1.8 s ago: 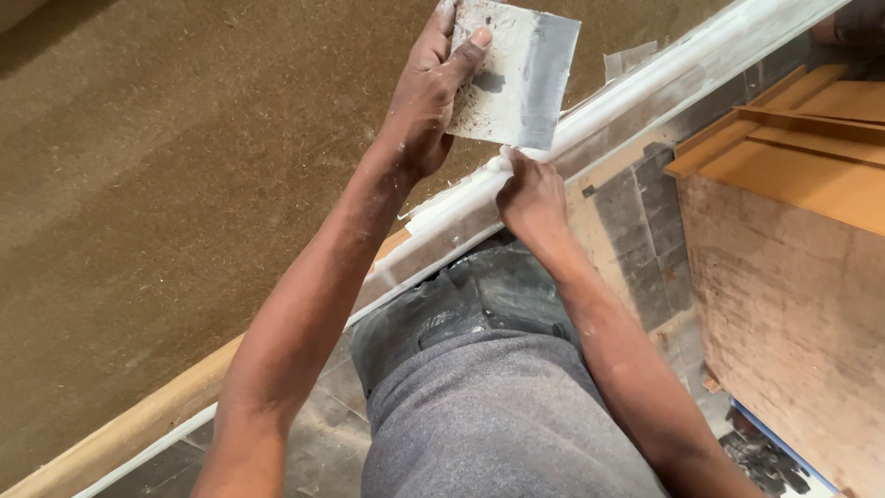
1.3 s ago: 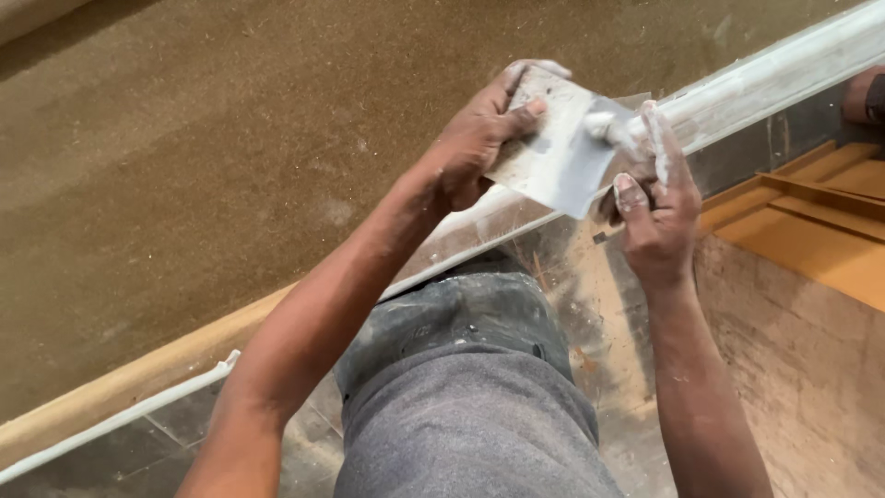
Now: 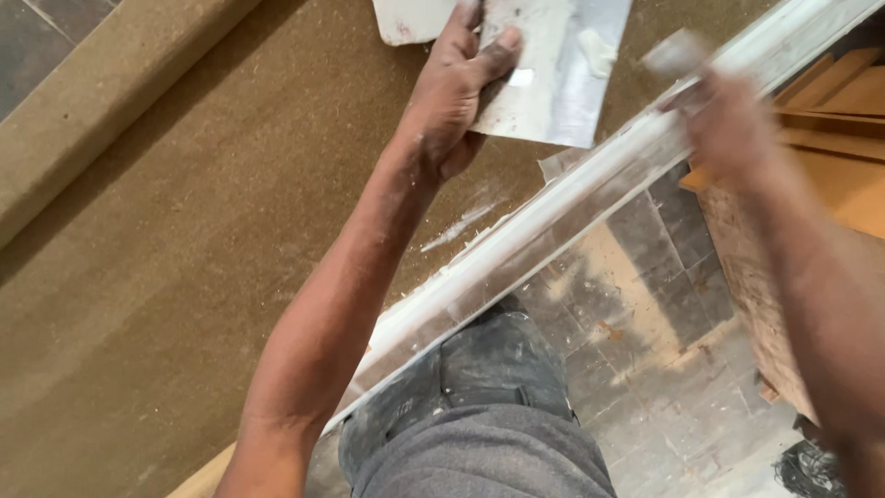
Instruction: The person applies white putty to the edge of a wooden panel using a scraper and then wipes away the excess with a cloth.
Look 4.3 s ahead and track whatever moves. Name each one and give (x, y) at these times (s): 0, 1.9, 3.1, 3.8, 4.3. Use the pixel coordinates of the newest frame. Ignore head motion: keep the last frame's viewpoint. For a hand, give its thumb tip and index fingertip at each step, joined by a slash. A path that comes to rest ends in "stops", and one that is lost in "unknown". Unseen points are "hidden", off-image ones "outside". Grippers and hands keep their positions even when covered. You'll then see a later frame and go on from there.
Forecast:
square metal putty scraper: (550, 66) (808, 22) (868, 51) outside outside
left hand: (516, 39)/outside outside (847, 17)/outside outside outside
right hand: (688, 109)/(668, 85) (533, 138)/(534, 155) outside outside outside

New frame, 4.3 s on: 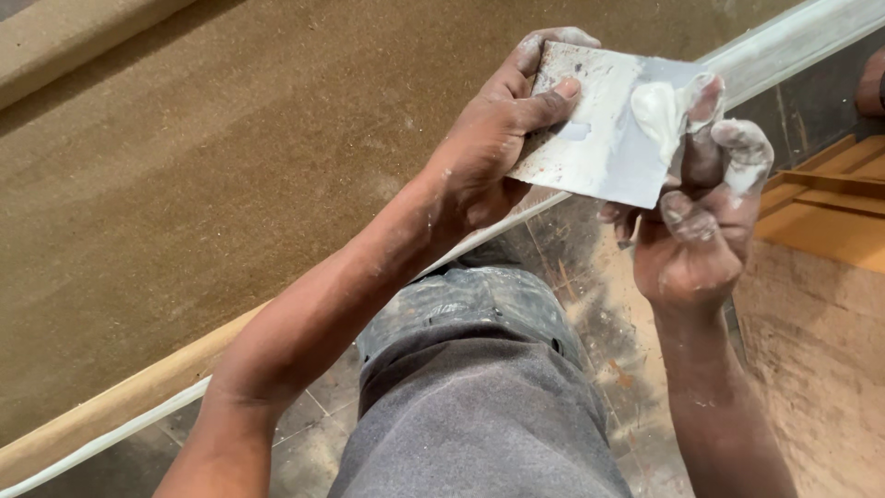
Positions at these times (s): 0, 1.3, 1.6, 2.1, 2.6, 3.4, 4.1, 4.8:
square metal putty scraper: (606, 125) (608, 113) (632, 100) (642, 90) (644, 115) (667, 91) (640, 113) (674, 79)
left hand: (570, 81)/(582, 38) (587, 65)/(590, 25) (611, 57)/(609, 19) (626, 50)/(633, 25) (635, 74)/(643, 60) (651, 52)/(653, 34) (623, 70)/(622, 59) (643, 41)/(640, 8)
right hand: (676, 206)/(717, 140) (848, 107)/(841, 88) (861, 113)/(858, 90) (795, 126)/(792, 87) outside outside outside/(879, 85) (840, 108)/(839, 104)

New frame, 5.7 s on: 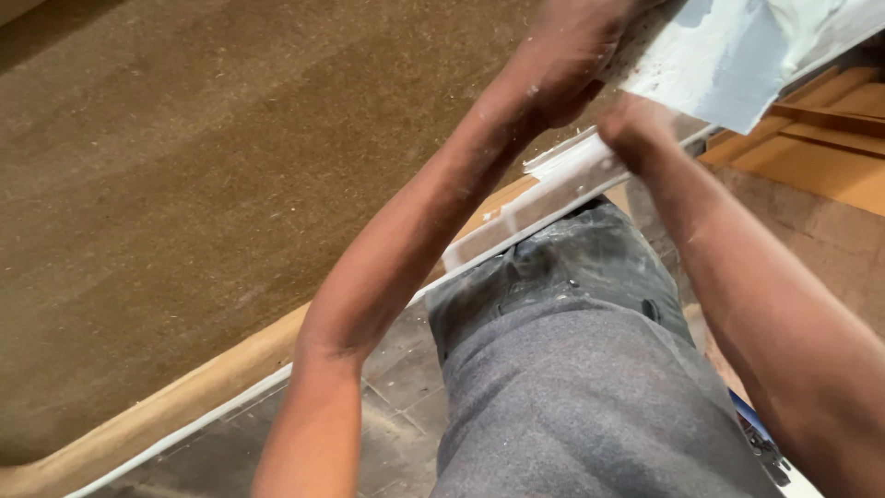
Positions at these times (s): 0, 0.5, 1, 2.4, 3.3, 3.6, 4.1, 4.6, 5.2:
square metal putty scraper: (719, 48) (683, 14) outside outside outside outside outside outside outside
left hand: outside/(667, 1) outside outside outside outside outside outside outside outside
right hand: (609, 100)/(621, 109) (616, 124)/(606, 136) (713, 52)/outside outside outside outside outside outside outside

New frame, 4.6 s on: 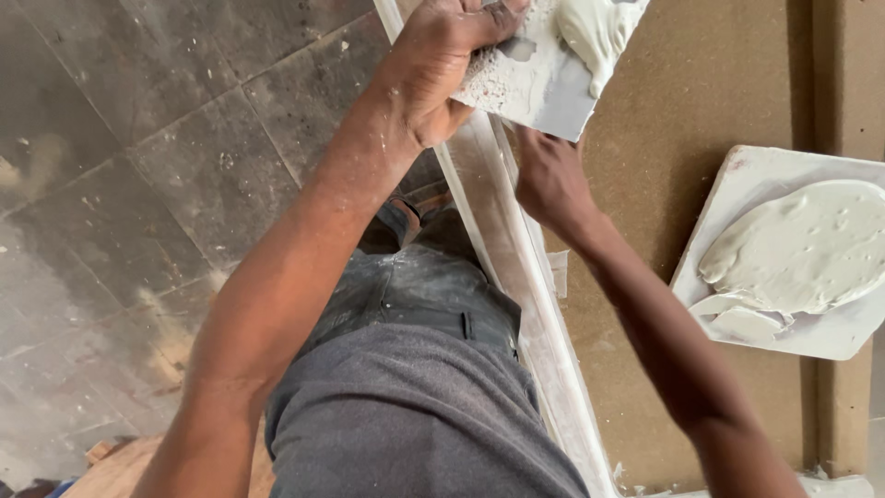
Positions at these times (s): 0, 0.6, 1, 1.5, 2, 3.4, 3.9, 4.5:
square metal putty scraper: (546, 55) (547, 56) (541, 32) outside outside (586, 160) (629, 143) (605, 121)
left hand: (519, 15)/(529, 13) (528, 17)/outside outside outside outside (591, 113)/(601, 77) (617, 96)/(625, 64) (603, 66)/(606, 44)
right hand: (539, 164)/(522, 119) (608, 258)/(584, 210) (614, 95)/(634, 40) outside (427, 96)/(431, 33) (609, 218)/(668, 231) (643, 180)/(686, 136) (630, 210)/(644, 191)

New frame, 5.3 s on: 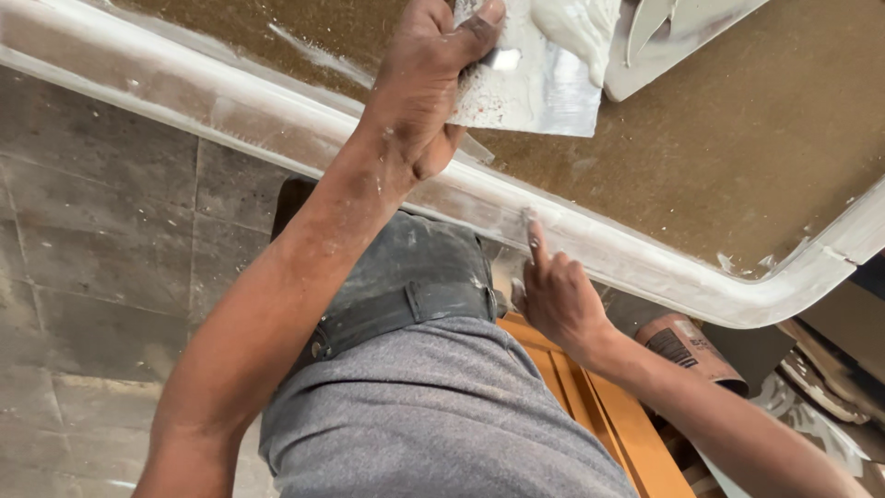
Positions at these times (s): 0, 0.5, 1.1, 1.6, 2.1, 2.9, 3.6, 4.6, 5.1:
square metal putty scraper: (534, 62) (555, 92) (556, 102) (655, 15) outside outside outside outside outside
left hand: (494, 12)/(497, 5) (525, 40)/(520, 36) (538, 57)/(537, 9) (637, 44)/(633, 32) outside outside/(643, 5) outside/(646, 9) outside/(642, 8) outside/(644, 5)
right hand: (513, 286)/(551, 279) (531, 271)/(573, 259) (559, 185)/(580, 147) (623, 97)/(634, 56) outside outside (763, 21)/(743, 3) outside outside

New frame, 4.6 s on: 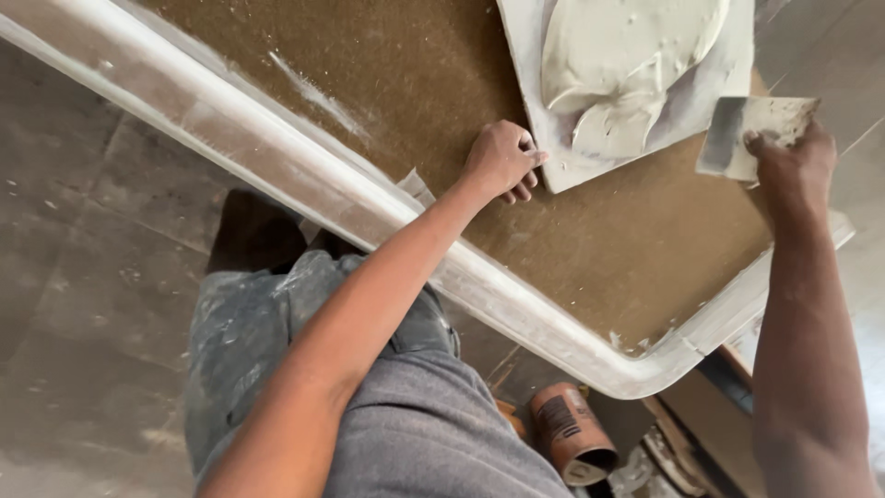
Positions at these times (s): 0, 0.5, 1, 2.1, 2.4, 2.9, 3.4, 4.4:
square metal putty scraper: (756, 137) (686, 118) (682, 56) (662, 137) (636, 161) (566, 66) (516, 82) (478, 54)
white square board with putty: (629, 62) (629, 62) (629, 62) (653, 21) (654, 24) outside outside outside
left hand: (546, 149)/(537, 162) (551, 146)/(539, 160) (543, 147)/(539, 151) (560, 8)/outside (574, 25)/outside outside unknown
right hand: (756, 137)/(774, 120) (687, 126)/(685, 120) (693, 78)/(711, 59) (656, 151)/(684, 126) (641, 174)/(653, 142) (568, 84)/(575, 56) (519, 97)/(540, 71) (477, 73)/(475, 67)

